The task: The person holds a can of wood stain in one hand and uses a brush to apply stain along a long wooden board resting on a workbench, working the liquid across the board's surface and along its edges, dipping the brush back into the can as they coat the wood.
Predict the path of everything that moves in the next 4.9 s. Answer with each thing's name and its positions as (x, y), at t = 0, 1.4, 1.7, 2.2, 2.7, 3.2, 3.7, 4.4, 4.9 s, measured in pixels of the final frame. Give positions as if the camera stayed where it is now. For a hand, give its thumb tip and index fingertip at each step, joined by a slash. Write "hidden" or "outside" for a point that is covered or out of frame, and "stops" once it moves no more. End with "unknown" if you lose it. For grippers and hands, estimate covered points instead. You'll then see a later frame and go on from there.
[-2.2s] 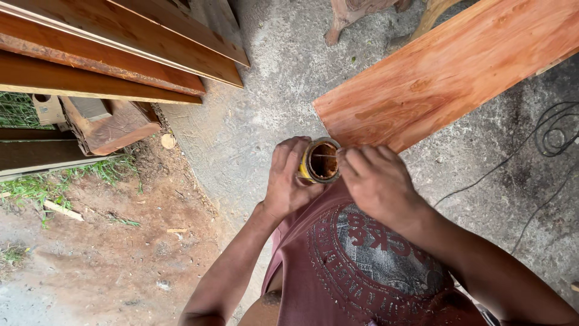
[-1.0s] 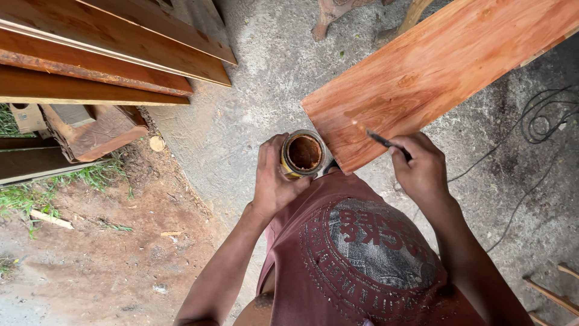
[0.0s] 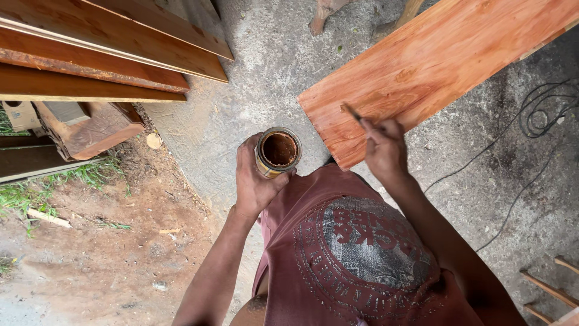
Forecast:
narrow dark applicator knife: (356, 116) (342, 110) (348, 108) (321, 113) (325, 105) (372, 139) (368, 139) (350, 165) (367, 154)
left hand: (290, 171)/(262, 135) (290, 175)/(255, 140) (288, 176)/(251, 141) (287, 176)/(257, 141) (284, 177)/(249, 143) (286, 175)/(252, 141) (293, 177)/(263, 140) stops
right hand: (370, 135)/(364, 121) (358, 123)/(352, 112) (362, 121)/(353, 110) (337, 123)/(326, 112) (346, 116)/(334, 107) (386, 151)/(380, 139) (381, 155)/(373, 140) (368, 175)/(357, 163) (377, 168)/(369, 155)

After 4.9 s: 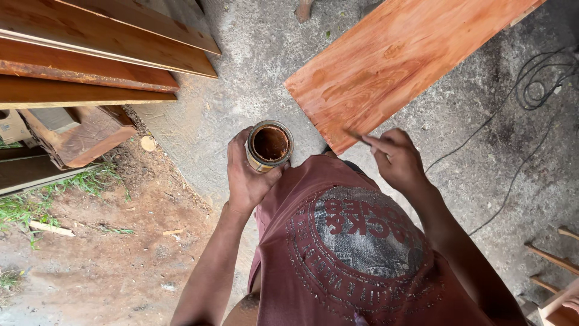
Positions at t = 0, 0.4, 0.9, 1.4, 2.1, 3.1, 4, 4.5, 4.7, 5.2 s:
open yellow can of wood stain: (269, 146) (265, 145) (270, 143) (334, 123) (387, 115) (372, 87) (388, 84) (384, 87) (372, 93) (356, 98)
narrow dark applicator knife: (361, 138) (352, 129) (359, 139) (414, 141) (459, 80) (397, 46) (410, 36) (400, 49) (417, 34) (396, 35)
left hand: (286, 165)/(253, 131) (280, 164)/(249, 130) (283, 162)/(256, 127) (349, 143)/(320, 107) (407, 128)/(362, 100) (393, 96)/(350, 75) (409, 101)/(367, 72) (406, 102)/(363, 73) (395, 106)/(350, 82) (381, 110)/(335, 89)
right hand: (372, 151)/(363, 138) (368, 143)/(356, 129) (374, 153)/(363, 136) (422, 153)/(419, 141) (468, 92)/(461, 79) (418, 49)/(403, 39) (419, 52)/(407, 40) (420, 53)/(404, 44) (437, 50)/(418, 36) (419, 47)/(407, 35)

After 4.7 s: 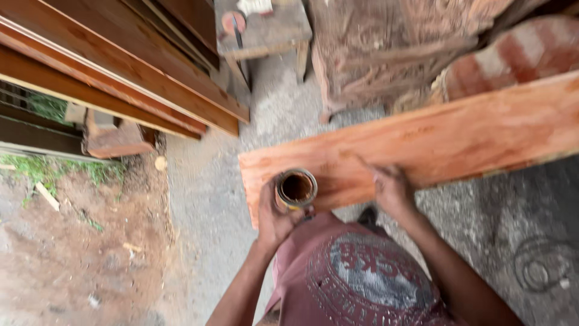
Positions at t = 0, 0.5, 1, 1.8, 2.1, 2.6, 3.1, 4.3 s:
open yellow can of wood stain: (296, 189) (283, 188) (277, 192) (277, 193) (280, 192) (348, 185) (410, 213) (565, 98)
narrow dark applicator knife: (364, 163) (346, 158) (355, 146) (325, 162) (381, 171) (427, 204) (485, 246) outside
left hand: (311, 207)/(282, 174) (300, 206)/(269, 174) (295, 208)/(263, 177) (294, 209)/(264, 178) (296, 211)/(270, 180) (357, 209)/(343, 166) (417, 237)/(404, 194) (571, 118)/(558, 87)
right hand: (377, 181)/(364, 164) (362, 173)/(355, 160) (366, 152)/(354, 143) (337, 168)/(323, 160) (391, 181)/(387, 170) (433, 223)/(435, 211) (488, 261)/(490, 248) outside

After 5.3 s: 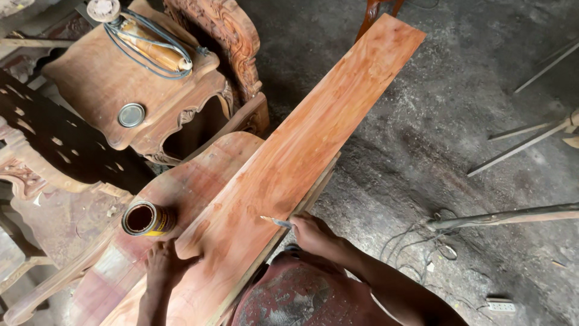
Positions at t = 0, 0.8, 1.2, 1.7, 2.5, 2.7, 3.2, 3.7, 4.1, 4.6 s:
narrow dark applicator knife: (280, 223) (252, 255) (263, 255) (262, 255) (277, 263) (277, 264) (296, 195) (353, 164) (334, 164) (299, 202)
long reddish wooden board: (267, 186) (267, 186) (267, 186) (267, 186) (245, 233) (244, 229) (219, 194) (236, 236) (234, 241) (234, 241)
left hand: (203, 256)/(174, 235) (206, 252)/(180, 235) (206, 251)/(184, 235) (201, 236)/(180, 230) (195, 241)/(182, 242) (200, 243)/(186, 242) (151, 251)/(142, 257) (210, 312)/(207, 306) (212, 295)/(188, 294) (222, 280)/(192, 279)
right hand: (293, 225)/(294, 226) (262, 263)/(265, 267) (267, 260)/(265, 266) (263, 260)/(259, 263) (279, 267)/(271, 264) (280, 267)/(273, 266) (298, 195)/(293, 199) (347, 163)/(346, 166) (339, 173)/(341, 175) (305, 208)/(306, 201)

